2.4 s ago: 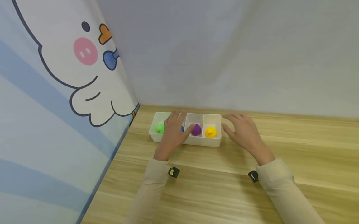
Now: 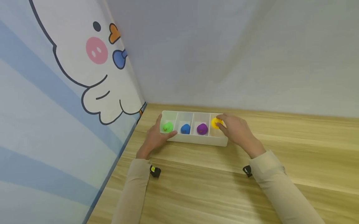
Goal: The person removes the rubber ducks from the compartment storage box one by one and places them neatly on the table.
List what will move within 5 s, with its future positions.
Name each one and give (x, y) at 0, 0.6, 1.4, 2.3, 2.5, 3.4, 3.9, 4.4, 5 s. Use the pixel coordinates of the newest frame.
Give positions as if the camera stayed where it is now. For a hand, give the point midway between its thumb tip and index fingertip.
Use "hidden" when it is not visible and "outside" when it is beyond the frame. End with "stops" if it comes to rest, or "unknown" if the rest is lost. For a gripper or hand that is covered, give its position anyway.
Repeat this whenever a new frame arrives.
yellow rubber duck: hidden (230, 115) (239, 122) (237, 124) stops

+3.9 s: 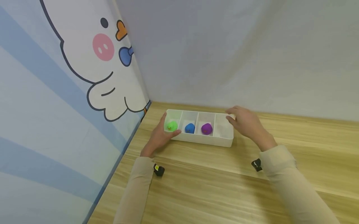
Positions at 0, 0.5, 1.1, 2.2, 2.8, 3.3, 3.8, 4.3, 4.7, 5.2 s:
purple rubber duck: (207, 129) (207, 129) (207, 129) (206, 130) (206, 127) (207, 122) (217, 121) (226, 121) (235, 120) (243, 120)
right hand: (222, 115) (211, 118) (205, 124) (202, 128) (201, 126) (203, 121) (212, 119) (221, 119) (229, 118) (237, 118)

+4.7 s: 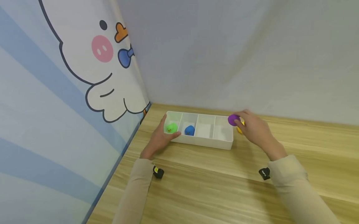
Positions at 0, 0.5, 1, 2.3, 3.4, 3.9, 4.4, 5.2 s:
purple rubber duck: (234, 120) (242, 120) (251, 122) (257, 127) hidden hidden (257, 126) (257, 126)
right hand: (229, 118) (237, 119) (245, 120) (251, 125) (236, 118) (225, 118) (216, 118) (203, 121)

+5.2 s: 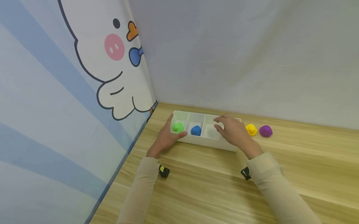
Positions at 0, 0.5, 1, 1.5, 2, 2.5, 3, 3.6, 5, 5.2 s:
blue rubber duck: (196, 131) (196, 131) (196, 131) (196, 131) (196, 131) (196, 131) (196, 131) (196, 131) (206, 119) (212, 120)
right hand: (210, 123) (202, 124) (197, 125) (194, 126) (192, 127) (191, 128) (191, 129) (191, 129) (203, 118) (208, 119)

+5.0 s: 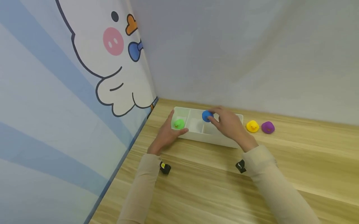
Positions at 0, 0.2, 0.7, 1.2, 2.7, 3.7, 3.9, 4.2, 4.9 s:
blue rubber duck: (208, 116) (213, 116) (224, 117) (234, 117) (263, 122) (279, 124) (281, 126) (283, 128) (284, 130)
right hand: (204, 115) (210, 115) (221, 116) (230, 116) (257, 120) (272, 121) (274, 122) (276, 124) (278, 127)

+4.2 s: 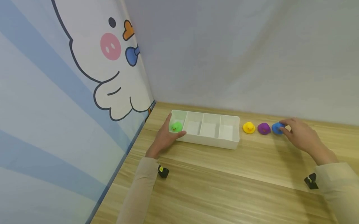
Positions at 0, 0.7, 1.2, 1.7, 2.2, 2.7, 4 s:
right hand: (271, 125) (273, 127) (274, 125) (263, 122) (246, 120) (235, 116) (202, 120)

